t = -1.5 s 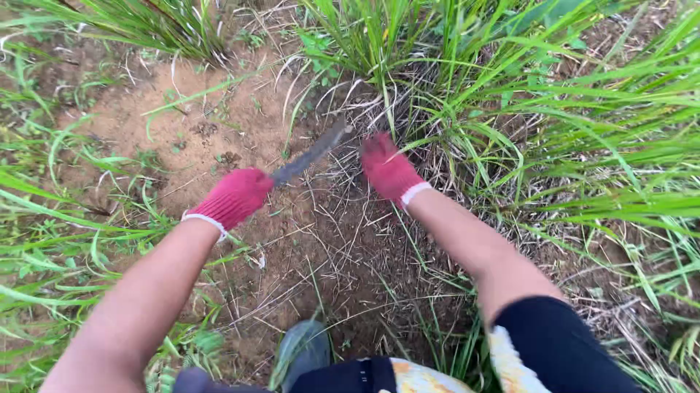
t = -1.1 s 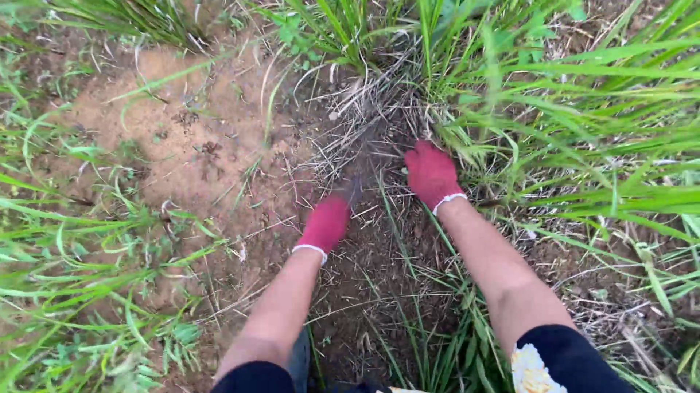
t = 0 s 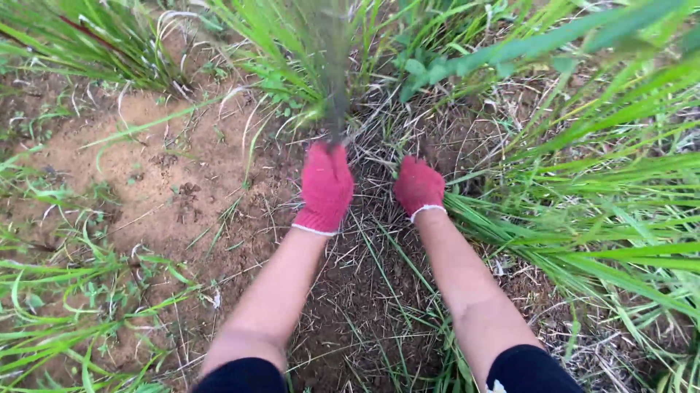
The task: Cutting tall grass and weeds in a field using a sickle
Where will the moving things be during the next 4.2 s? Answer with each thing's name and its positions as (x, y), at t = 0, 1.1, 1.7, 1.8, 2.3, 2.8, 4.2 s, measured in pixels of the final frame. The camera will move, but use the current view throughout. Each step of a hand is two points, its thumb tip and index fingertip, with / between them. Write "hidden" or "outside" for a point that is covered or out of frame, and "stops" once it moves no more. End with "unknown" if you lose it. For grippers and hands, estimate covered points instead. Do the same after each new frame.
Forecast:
curved metal sickle: (334, 82) (347, 177) (352, 188) (361, 166) (388, 145) (362, 147) (414, 186)
bunch of long grass: (525, 235) (531, 244) (513, 245) (522, 256) (542, 267) (574, 313) (666, 350)
left hand: (326, 163)/(325, 164) (321, 213)/(317, 220) (330, 211)/(326, 220) (330, 195)/(326, 204) (352, 175)/(346, 185) (352, 210)/(348, 219) (383, 260)/(377, 262)
right hand: (407, 179)/(409, 177) (416, 216)/(419, 209) (393, 198)/(403, 175) (408, 195)/(410, 188) (418, 239)/(420, 232) (456, 294)/(446, 286) (506, 311)/(506, 303)

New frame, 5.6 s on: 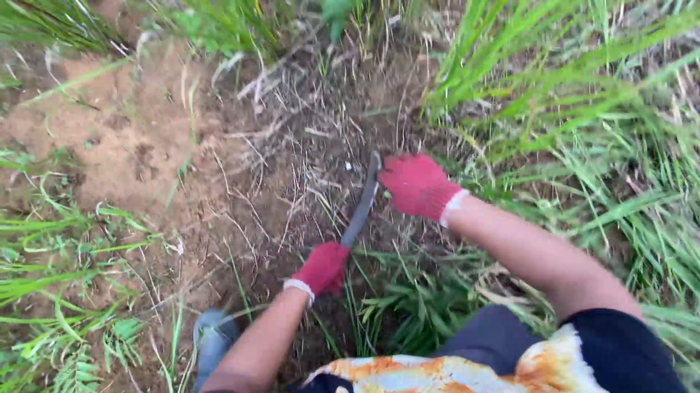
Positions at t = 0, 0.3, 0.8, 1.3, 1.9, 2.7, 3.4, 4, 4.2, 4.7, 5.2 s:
curved metal sickle: (363, 205) (364, 188) (398, 151) (391, 95) (394, 169) (408, 40) (418, 171) (455, 160) (457, 84) (365, 127) (404, 187)
bunch of tall grass: (525, 60) (539, 80) (554, 197) (569, 193) (576, 236) (589, 188) (612, 209) (621, 249) (619, 265) (574, 246) (584, 249)
left hand: (338, 256)/(336, 256) (339, 220)/(337, 229) (356, 178)/(354, 181) (355, 161)/(348, 162) (361, 199)/(357, 211) (384, 125)/(382, 132) (386, 201)/(383, 207) (408, 162)/(401, 175) (416, 159)/(407, 166) (366, 186)/(363, 188) (369, 215)/(360, 224)
right hand: (399, 198)/(391, 185) (429, 134)/(425, 124) (435, 160)/(438, 167) (444, 173)/(447, 173) (458, 192)/(462, 190) (474, 158)/(475, 165) (474, 149)/(471, 130) (486, 200)/(488, 211) (491, 212)/(491, 221) (424, 197)/(423, 165) (473, 226)/(468, 221)

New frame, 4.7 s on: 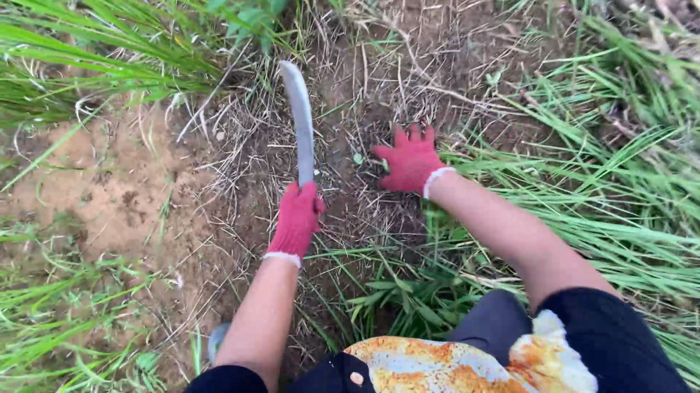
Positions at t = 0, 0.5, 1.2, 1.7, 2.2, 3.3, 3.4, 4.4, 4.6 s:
curved metal sickle: (303, 129) (366, 177) (317, 58) (382, 170) (388, 201) (329, 178) (322, 183) (257, 204) (254, 208)
bunch of tall grass: (547, 207) (557, 209) (584, 228) (586, 236) (619, 286) (632, 229) (626, 223) (580, 82) (580, 82)
left hand: (317, 189)/(317, 190) (335, 213)/(330, 223) (327, 131)/(331, 139) (357, 199)/(351, 206) (352, 233)/(342, 238) (300, 221)/(296, 226) (293, 215)/(292, 218) (206, 236)/(210, 238) (201, 239)/(206, 240)
right hand: (386, 184)/(380, 151) (445, 203)/(440, 198) (455, 183)/(455, 183) (454, 200)/(454, 200) (493, 252)/(494, 254) (523, 194)/(528, 190) (518, 197)/(521, 189) (280, 163)/(287, 165) (286, 81)/(273, 75)

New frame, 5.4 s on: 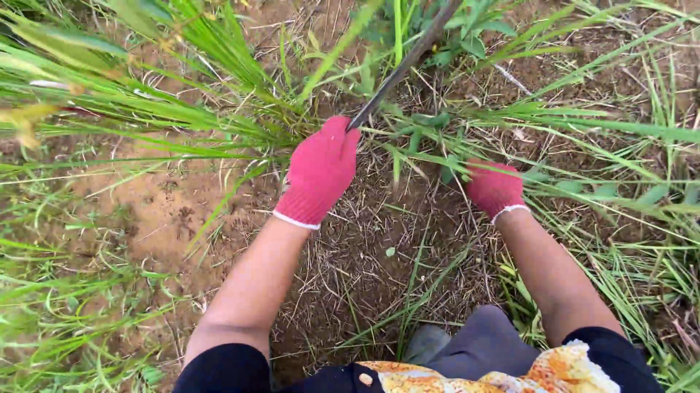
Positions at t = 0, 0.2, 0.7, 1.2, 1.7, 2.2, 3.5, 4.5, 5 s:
curved metal sickle: (399, 71) (428, 78) (415, 3) (353, 155) (406, 112) (387, 151) (343, 123) (400, 175) (297, 238)
leafy weed stalk: (558, 186) (570, 212) (633, 261) (597, 90) (603, 172) (637, 212) (591, 247) stops
handful of green grass: (514, 44) (514, 44) (514, 44) (547, 46) (572, 209) (610, 251) (631, 292) (631, 292) hidden
small tuft of grass: hidden hidden hidden hidden hidden (372, 78) (397, 131) (496, 277) (507, 303)
left hand: (357, 135)/(347, 138) (374, 136)/(365, 144) (394, 73)/(399, 77) (325, 213)/(323, 215) (382, 138)/(372, 137) (373, 169)/(366, 176) (323, 189)/(322, 197) (373, 200)/(364, 202) (248, 249)/(253, 249)
right hand: (468, 182)/(470, 178) (450, 229)/(453, 227) (467, 241)/(463, 233) (436, 117)/(440, 122) (444, 154)/(452, 159) (452, 183)/(455, 189) (377, 181)/(374, 180) (444, 230)/(447, 234) (462, 256)/(461, 234)

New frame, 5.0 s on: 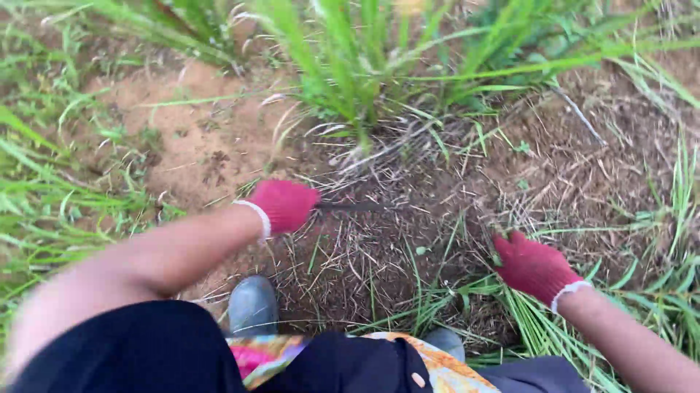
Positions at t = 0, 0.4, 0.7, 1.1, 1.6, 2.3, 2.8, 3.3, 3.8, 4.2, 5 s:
curved metal sickle: (355, 206) (281, 164) (272, 182) (281, 140) (358, 90) (311, 30) (353, 128) (337, 144) (346, 149) (345, 138) (333, 142)
thick clump of tall grass: (345, 60) (345, 60) (387, 8) (463, 150) (462, 158) (427, 211) (439, 217) (450, 233) (453, 241) (386, 204) (428, 231)
left hand: (306, 204)/(307, 205) (248, 202)/(245, 203) (247, 218)/(251, 221) (252, 168)/(248, 174) (337, 101)/(332, 111) (309, 77)/(306, 86) (329, 152)/(329, 156) (316, 163)/(312, 168) (325, 172)/(318, 180) (324, 160)/(325, 166) (305, 166)/(301, 175)
right hand: (495, 266)/(498, 245) (319, 178)/(323, 178) (317, 91)/(326, 98) (390, 117)/(402, 118) (386, 126)/(395, 127) (384, 160)/(389, 162) (381, 172)/(391, 155) (394, 185)/(400, 172) (403, 204)/(407, 191) (353, 145)/(371, 125) (386, 167)/(392, 166)

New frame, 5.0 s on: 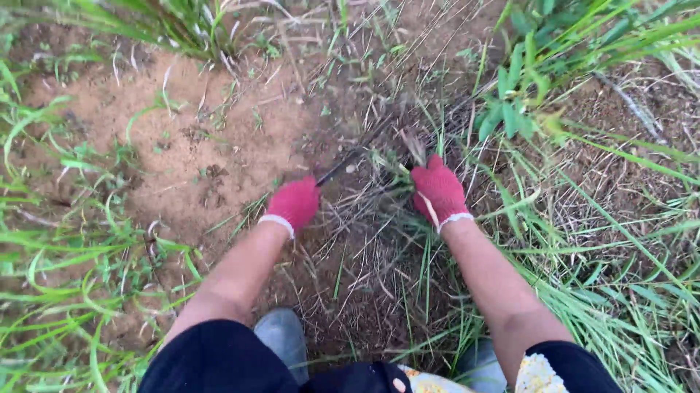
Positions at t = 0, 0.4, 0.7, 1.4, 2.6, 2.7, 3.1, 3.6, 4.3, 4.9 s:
curved metal sickle: (352, 155) (332, 72) (362, 47) (384, 163) (350, 118) (335, 119) (349, 126) (424, 146) (418, 55) (413, 160)
thick clump of tall grass: (492, 267) (518, 292) (527, 302) (482, 283) stops
small tuft of weeds: hidden hidden hidden hidden (511, 99) (511, 99) (498, 116) (546, 161) (489, 210) (522, 249)
left hand: (322, 185)/(317, 195) (336, 138)/(342, 155) (343, 103)/(344, 107) (360, 178)/(356, 181) (346, 167)/(352, 180) (343, 165)/(346, 176) (350, 172)/(347, 177) (390, 152)/(385, 155) (391, 117)/(385, 120) (378, 178)/(371, 187)
right hand: (417, 181)/(420, 178) (425, 191)/(429, 187) (434, 199)/(438, 199) (392, 191)/(413, 157) (409, 182)/(430, 168) (390, 149)/(409, 138) (467, 131)/(471, 135) (499, 155)/(501, 166) (421, 225)/(445, 204) (516, 259)/(517, 262)

